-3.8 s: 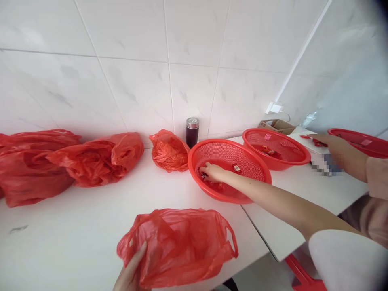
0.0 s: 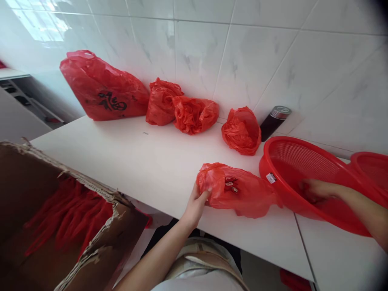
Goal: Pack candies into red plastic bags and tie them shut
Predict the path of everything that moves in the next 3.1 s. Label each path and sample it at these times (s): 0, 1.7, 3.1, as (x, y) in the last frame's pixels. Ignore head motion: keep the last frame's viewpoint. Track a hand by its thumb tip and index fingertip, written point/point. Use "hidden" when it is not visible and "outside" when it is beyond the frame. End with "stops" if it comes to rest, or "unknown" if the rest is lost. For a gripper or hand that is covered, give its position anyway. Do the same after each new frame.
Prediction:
red plastic bag: (236, 190) (224, 198) (224, 195)
handful of wrapped candies: (230, 186) (224, 198) (223, 191)
left hand: (211, 188)/(208, 178) (194, 191)/(195, 188) (195, 191)/(200, 183)

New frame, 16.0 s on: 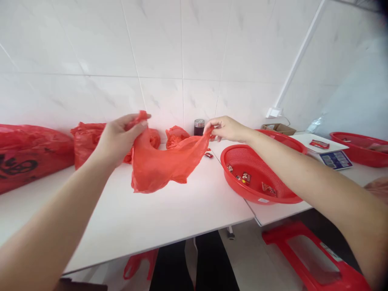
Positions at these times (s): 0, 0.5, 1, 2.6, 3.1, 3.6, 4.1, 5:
red plastic bag: (165, 164) (171, 165) (165, 195) (169, 185) (173, 191) (175, 189) stops
left hand: (143, 119)/(142, 115) (142, 121)/(149, 119) (174, 140)/(168, 151) (144, 181)/(149, 183) (156, 188)/(157, 189) (154, 189)/(158, 188) (167, 186)/(166, 180) (164, 187)/(168, 179)
right hand: (211, 137)/(205, 140) (201, 126)/(193, 132) (174, 148)/(166, 139) (198, 162)/(196, 167) (192, 182)/(188, 180) (196, 182)/(191, 179) (186, 169)/(189, 169) (190, 159)/(193, 154)

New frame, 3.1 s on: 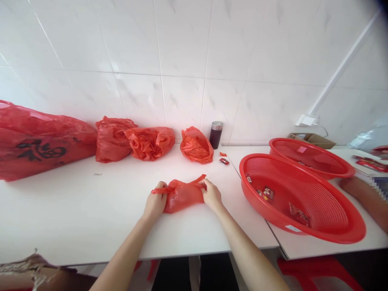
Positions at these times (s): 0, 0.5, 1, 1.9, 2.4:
left hand: (165, 190)/(167, 190) (164, 191)/(168, 189) (177, 190)/(177, 182) (175, 191)/(179, 183) (169, 204)/(174, 201)
right hand: (204, 188)/(199, 186) (208, 189)/(203, 184) (198, 173)/(201, 173) (205, 164)/(209, 158) (203, 170)/(208, 164)

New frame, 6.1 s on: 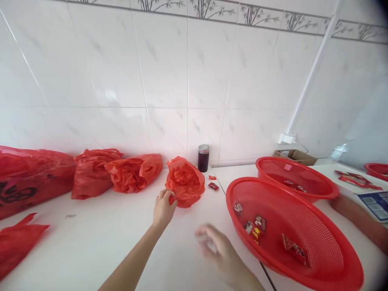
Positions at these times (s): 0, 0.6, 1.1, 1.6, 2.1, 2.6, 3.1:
red plastic bag: hidden (163, 217) (177, 244) (181, 254) (173, 249) (173, 268) (156, 255)
small crumpled red plastic bag: hidden (146, 231) (162, 209) (179, 170) hidden hidden hidden
left hand: (174, 202)/(175, 199) (128, 226)/(123, 232) (164, 225)/(166, 216) (184, 182)/(183, 173) (143, 245)/(147, 234) (142, 258)/(146, 251) (144, 242)/(149, 235)
right hand: (197, 249)/(193, 238) (185, 199)/(183, 195) (201, 229)/(197, 230) (201, 234)/(202, 240) (190, 231)/(188, 227) (196, 243)/(189, 232) (180, 245)/(164, 242)

